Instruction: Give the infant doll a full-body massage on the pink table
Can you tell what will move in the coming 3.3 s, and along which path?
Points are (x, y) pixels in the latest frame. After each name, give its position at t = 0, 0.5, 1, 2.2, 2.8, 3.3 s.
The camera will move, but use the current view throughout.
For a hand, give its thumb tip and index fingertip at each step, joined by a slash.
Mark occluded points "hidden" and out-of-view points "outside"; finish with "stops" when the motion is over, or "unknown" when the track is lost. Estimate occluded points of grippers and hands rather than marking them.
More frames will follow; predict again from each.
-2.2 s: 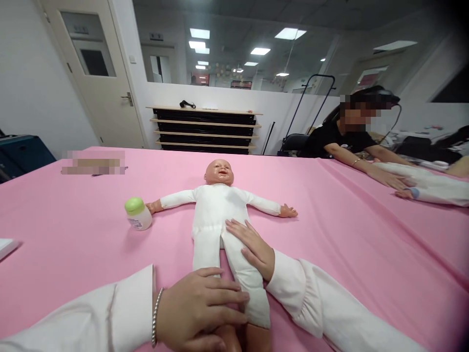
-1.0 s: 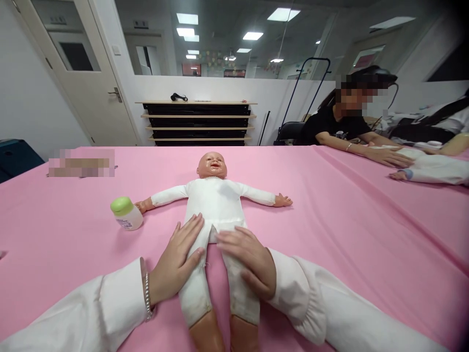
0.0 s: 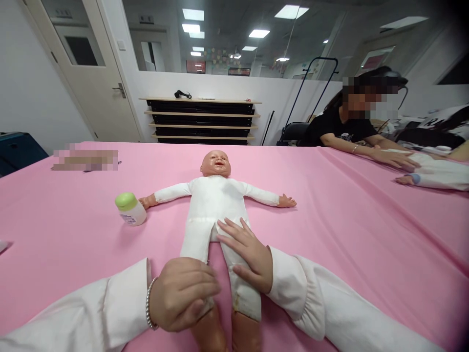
left hand: (204, 304)/(227, 291) (188, 221)/(191, 203) (208, 254)/(221, 236) (216, 315)/(233, 308) (194, 247)/(209, 237) (201, 239)/(204, 219)
right hand: (230, 269)/(215, 237) (236, 349)/(222, 314) (233, 317)/(216, 299) (228, 281)/(214, 271) (247, 242)/(239, 225) (244, 225)/(236, 216)

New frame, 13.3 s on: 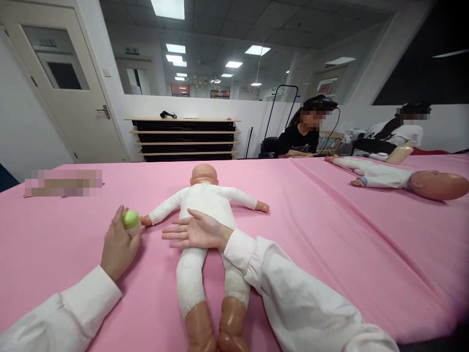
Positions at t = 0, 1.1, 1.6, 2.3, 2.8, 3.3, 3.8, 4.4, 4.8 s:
small bottle with green cap: (133, 225) (142, 231) stops
left hand: (143, 226)/(125, 205) (186, 249)/(187, 218) (222, 261)/(222, 215) (215, 222)/(223, 206) (194, 209)/(192, 198) (198, 219)/(210, 214) (196, 209)/(193, 197) (208, 219)/(212, 206) (195, 210)/(194, 200)
right hand: (185, 209)/(169, 222) (179, 209)/(150, 227) (210, 201)/(173, 209) (208, 216)/(201, 204) (216, 211)/(217, 199) (213, 218)/(203, 215) (214, 213)/(219, 199) (206, 226)/(204, 207) (215, 214)/(220, 201)

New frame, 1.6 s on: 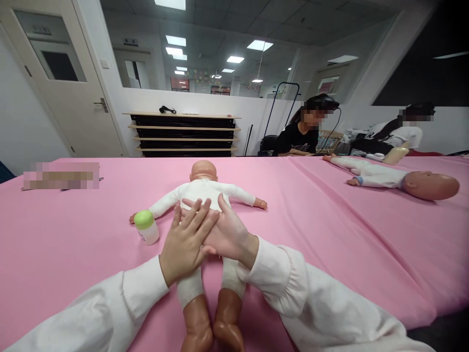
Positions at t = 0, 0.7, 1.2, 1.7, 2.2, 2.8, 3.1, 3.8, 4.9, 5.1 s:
left hand: (222, 253)/(222, 209) (214, 217)/(222, 202) (194, 204)/(191, 193) (197, 213)/(209, 209) (196, 204)/(192, 193) (207, 214)/(212, 201) (195, 205)/(194, 195) (206, 216)/(210, 201) (199, 207)/(198, 195) (183, 197)/(186, 193)
right hand: (211, 196)/(174, 204) (207, 211)/(200, 199) (215, 206)/(216, 195) (213, 213)/(203, 210) (214, 208)/(218, 195) (205, 221)/(203, 202) (214, 210)/(220, 197) (206, 221)/(204, 205) (208, 215)/(211, 199) (229, 197)/(226, 195)

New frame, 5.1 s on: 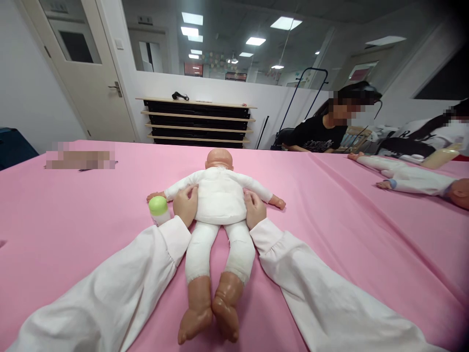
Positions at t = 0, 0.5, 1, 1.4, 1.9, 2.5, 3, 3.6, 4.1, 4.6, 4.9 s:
left hand: (197, 187)/(200, 183) (221, 183)/(224, 174) (211, 179)/(210, 176) (229, 192)/(235, 187) (207, 179)/(203, 172) (205, 179)/(204, 172) (200, 182)/(200, 176) (198, 182)/(198, 176) (180, 183)/(182, 185) stops
right hand: (247, 191)/(242, 189) (219, 186)/(213, 178) (230, 182)/(236, 175) (236, 184)/(231, 176) (212, 196)/(204, 191) (211, 194)/(210, 181) (237, 185)/(239, 181) (239, 185)/(237, 177) (258, 184)/(258, 187) (219, 239)/(209, 215) (240, 270)/(223, 266)

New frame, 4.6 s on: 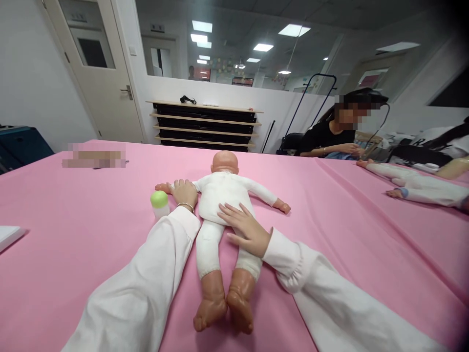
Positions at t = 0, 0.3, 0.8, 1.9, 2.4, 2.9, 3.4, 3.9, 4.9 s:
left hand: (190, 184)/(189, 185) (188, 186)/(189, 187) (189, 184)/(189, 187) (231, 241)/(237, 221) (215, 257)/(227, 264) (226, 297)/(244, 285) (221, 253)/(224, 221) (225, 284)/(238, 284) (226, 285)/(237, 288)
right hand: (224, 239)/(215, 215) (245, 269)/(229, 265) (235, 226)/(225, 227) (239, 259)/(227, 259) (241, 257)/(230, 259) (243, 258)/(231, 258) (243, 258)/(231, 259) (248, 255)/(233, 252) (235, 187)/(235, 177)

